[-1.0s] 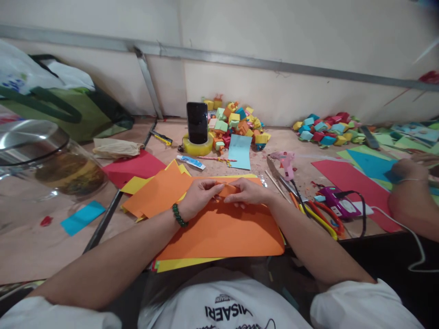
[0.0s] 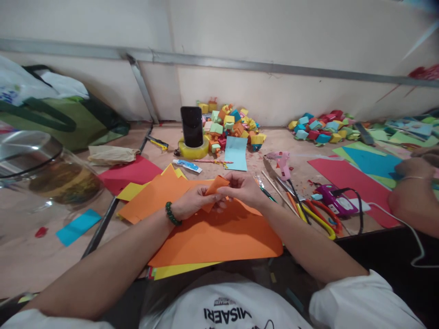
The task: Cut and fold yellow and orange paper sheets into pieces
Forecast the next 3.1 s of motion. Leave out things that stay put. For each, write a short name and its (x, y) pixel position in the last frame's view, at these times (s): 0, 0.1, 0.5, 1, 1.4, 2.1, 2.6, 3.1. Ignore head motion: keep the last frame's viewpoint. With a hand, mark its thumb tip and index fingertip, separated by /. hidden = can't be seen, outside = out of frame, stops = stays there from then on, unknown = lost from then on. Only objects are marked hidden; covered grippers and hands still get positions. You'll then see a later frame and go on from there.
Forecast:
right hand: (217, 191)/(223, 189) (218, 187)/(224, 186) (220, 182)/(223, 185) (222, 183)/(224, 190) (216, 188)/(220, 186) (219, 183)/(222, 191) (216, 184)/(225, 189) (219, 181)/(223, 188)

